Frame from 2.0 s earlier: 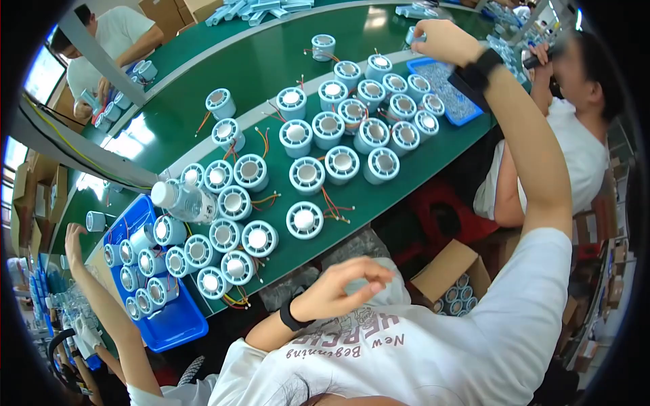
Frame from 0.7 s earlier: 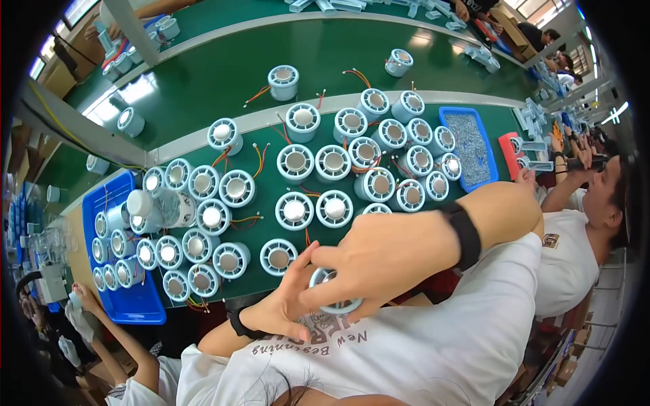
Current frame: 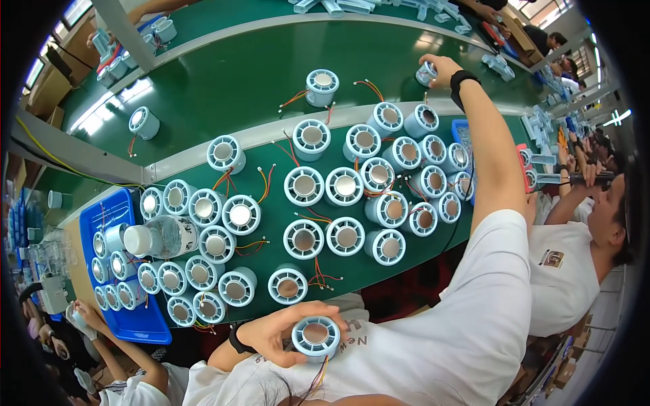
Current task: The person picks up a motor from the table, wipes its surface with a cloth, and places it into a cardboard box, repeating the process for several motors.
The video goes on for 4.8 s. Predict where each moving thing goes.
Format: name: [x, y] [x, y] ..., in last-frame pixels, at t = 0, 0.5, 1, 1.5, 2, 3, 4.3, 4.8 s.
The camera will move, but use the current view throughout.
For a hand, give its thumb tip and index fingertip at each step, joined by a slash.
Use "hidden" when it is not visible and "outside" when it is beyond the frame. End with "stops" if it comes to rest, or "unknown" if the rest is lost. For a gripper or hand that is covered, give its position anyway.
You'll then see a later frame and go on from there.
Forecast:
light blue motor: [316, 337] [308, 331] [300, 370] [327, 369] [355, 360] [372, 376] hidden hidden
light blue motor: [427, 73] [373, 266] [347, 335] [378, 349] [430, 334] hidden hidden hidden
small white cloth: hidden hidden hidden [415, 367] hidden hidden [446, 362] hidden
left hand: [303, 361]/[340, 312] [331, 352]/[320, 281] [313, 356]/[334, 336] [344, 350]/[361, 346] [345, 382]/[375, 326] [356, 375]/[392, 364] [352, 368]/[369, 365] [328, 328]/[342, 312]
right hand: [432, 86]/[419, 61] [378, 300]/[369, 248] [359, 367]/[358, 322] [377, 380]/[386, 336] [417, 338]/[435, 329] [386, 389]/[385, 346] [470, 328]/[478, 316] [469, 102]/[466, 73]

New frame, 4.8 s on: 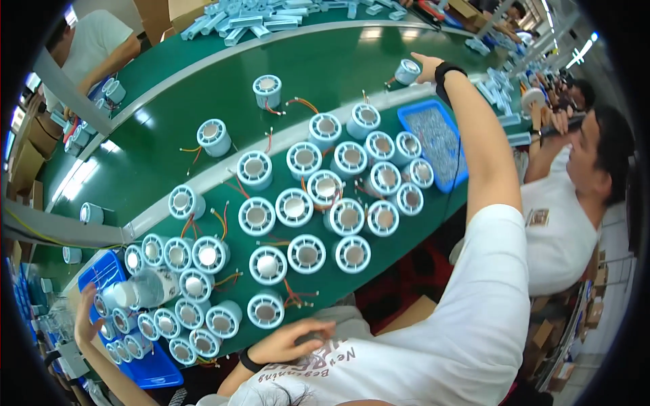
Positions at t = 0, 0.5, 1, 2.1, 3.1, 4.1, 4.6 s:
light blue motor: [407, 71] [396, 60] [306, 327] [285, 368] [288, 376] [356, 362] [363, 372]
light blue motor: [267, 91] [267, 91] [267, 91] [323, 269] [327, 344] [444, 338] hidden
small white cloth: hidden hidden hidden [361, 282] [357, 378] [436, 373] [455, 369]
left hand: [321, 342]/[332, 324] [325, 345]/[341, 325] [330, 363]/[260, 310] [261, 350]/[312, 330] [320, 388]/[293, 349] [357, 380]/[370, 346] [350, 397]/[375, 354]
right hand: [419, 84]/[410, 56] [403, 73]/[391, 51] [306, 363]/[308, 315] [348, 296]/[281, 290] [325, 401]/[321, 333] [432, 342]/[451, 335] [451, 354]/[462, 341]

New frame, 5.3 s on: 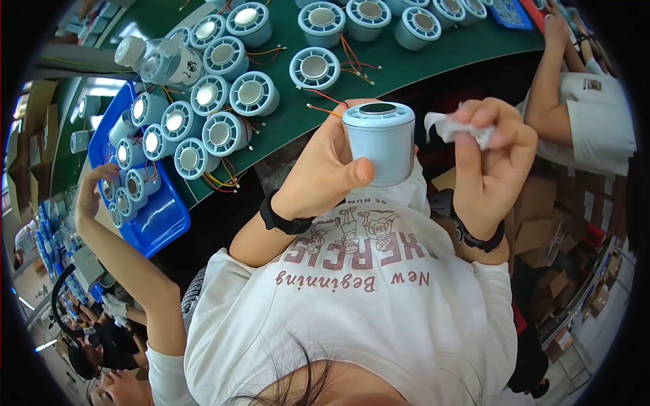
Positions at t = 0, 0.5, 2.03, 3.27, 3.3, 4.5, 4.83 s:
light blue motor: [379, 142] [338, 145] [361, 212] [387, 179] [387, 180] [360, 150] [352, 144]
light blue motor: outside outside [417, 139] [494, 242] [493, 241] hidden hidden
light blue motor: [126, 0] [126, 0] hidden hidden hidden outside outside
left hand: [370, 174]/[387, 112] [347, 177]/[328, 117] [351, 269]/[406, 169] [332, 220]/[417, 127] [334, 223]/[416, 129] [350, 193]/[395, 117] [355, 200]/[387, 104]

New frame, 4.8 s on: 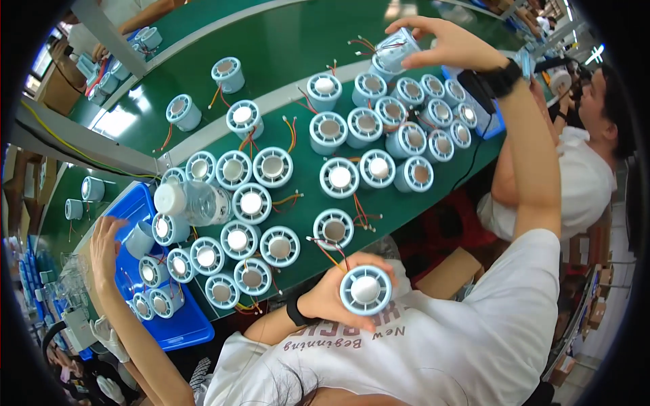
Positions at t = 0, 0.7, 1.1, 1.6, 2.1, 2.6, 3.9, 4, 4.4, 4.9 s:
light blue motor: [366, 290] [382, 321] [358, 310] [392, 331] [402, 331] [395, 318] [379, 307] [388, 306] [375, 331] [352, 314]
light blue motor: [396, 51] [429, 284] [430, 287] [465, 284] [473, 320] hidden hidden hidden hidden hidden
light blue motor: [227, 74] [227, 74] hidden hidden hidden hidden [401, 91] [425, 204] [414, 266] [421, 278]
small white cloth: hidden hidden [476, 277] [494, 290] hidden hidden hidden [471, 190] [471, 225] [466, 270]
left hand: [369, 329]/[391, 257] [351, 366]/[413, 262] [297, 315]/[402, 251] [335, 348]/[427, 277] [355, 357]/[434, 289] [354, 349]/[420, 275] [384, 331]/[405, 256] [393, 321]/[412, 269] [383, 356]/[420, 304] [315, 336]/[400, 259]
right hand: [415, 63]/[398, 33] [424, 268]/[434, 257] [442, 316]/[425, 258] [463, 313]/[473, 257] [468, 324]/[476, 322] [495, 307]/[505, 306] [423, 109]/[403, 64] [440, 213]/[423, 166] [417, 268]/[427, 250] [439, 320]/[418, 254]

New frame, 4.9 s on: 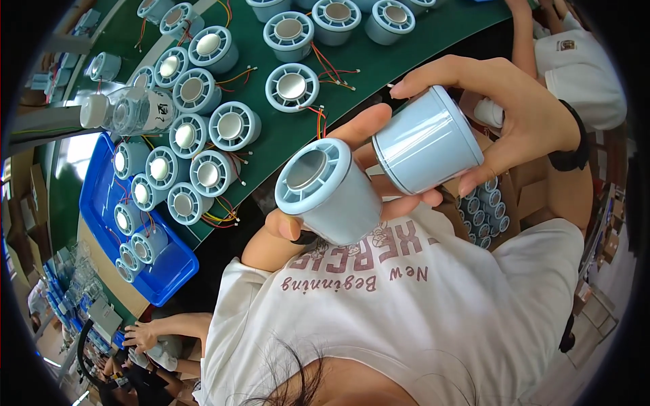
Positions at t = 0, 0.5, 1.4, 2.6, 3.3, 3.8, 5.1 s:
light blue motor: [327, 191] [421, 200] [484, 231] [335, 60] [365, 155] [309, 153] [324, 172]
light blue motor: [427, 140] [486, 168] [501, 228] hidden hidden hidden hidden
light blue motor: hidden hidden hidden outside [386, 75] [361, 101] [239, 76]
small white cloth: [489, 112] [526, 168] hidden hidden [438, 37] [449, 65] hidden
left hand: [274, 231]/[387, 108] [361, 242]/[437, 122] [414, 277]/[478, 173] [321, 137]/[360, 37] [337, 114]/[402, 105] [389, 164]/[314, 88] [372, 181]/[350, 143]
right hand: [463, 198]/[410, 91] [494, 219]/[485, 138] [490, 230]/[502, 232] outside [412, 115]/[397, 45] [442, 216]/[380, 43] [255, 63]/[238, 34]

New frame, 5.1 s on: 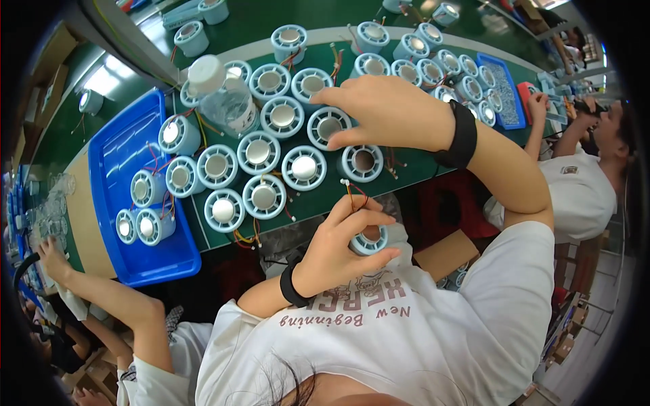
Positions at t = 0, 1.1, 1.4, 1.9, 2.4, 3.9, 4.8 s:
light blue motor: [368, 235] [416, 220] [425, 231] [415, 281] [389, 257] [221, 157] [221, 157]
light blue motor: [446, 14] [478, 62] [461, 196] [456, 245] [461, 287] hidden hidden
light blue motor: [191, 39] [191, 39] [191, 39] [191, 39] [191, 39] [191, 39] [380, 11]
left hand: [392, 252]/[388, 219] [431, 238]/[426, 172] [444, 240]/[429, 171] [432, 226]/[442, 247] [381, 284]/[386, 225] [275, 229]/[200, 204] [404, 214]/[415, 221]
right hand: [342, 123]/[337, 89] [484, 82]/[474, 49] [460, 207]/[464, 183] [459, 279]/[460, 212] [455, 294]/[468, 284] [477, 224]/[468, 208] [395, 13]/outside

